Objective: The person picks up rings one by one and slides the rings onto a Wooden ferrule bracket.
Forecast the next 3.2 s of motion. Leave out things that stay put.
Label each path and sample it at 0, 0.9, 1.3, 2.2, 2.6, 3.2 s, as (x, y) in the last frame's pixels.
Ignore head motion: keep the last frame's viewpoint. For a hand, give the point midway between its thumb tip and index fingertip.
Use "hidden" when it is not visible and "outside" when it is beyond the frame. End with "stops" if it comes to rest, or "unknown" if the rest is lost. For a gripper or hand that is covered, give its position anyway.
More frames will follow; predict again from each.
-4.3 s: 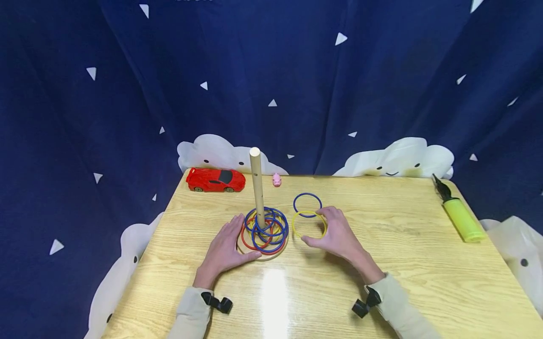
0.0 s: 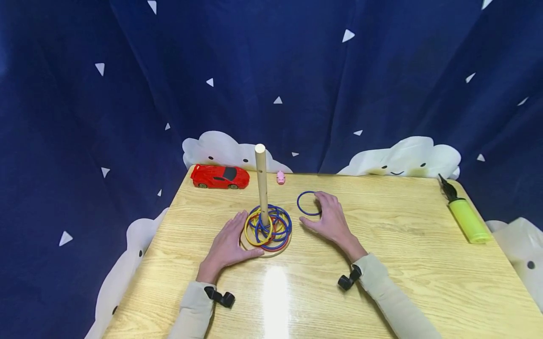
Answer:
blue plastic ring: (311, 203) (310, 206) (310, 208) (310, 187) (307, 159) (282, 144)
right hand: (310, 206) (314, 209) (315, 210) (316, 190) (314, 164) (290, 149)

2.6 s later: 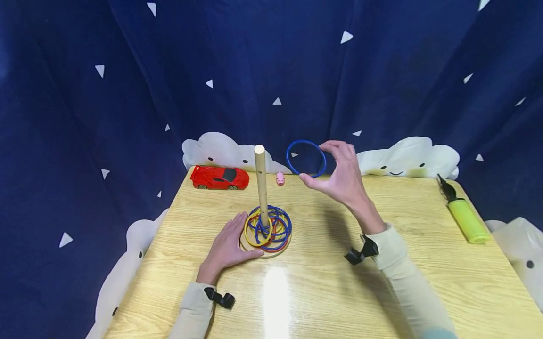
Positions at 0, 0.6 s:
blue plastic ring: (306, 159) (281, 145)
right hand: (313, 164) (289, 149)

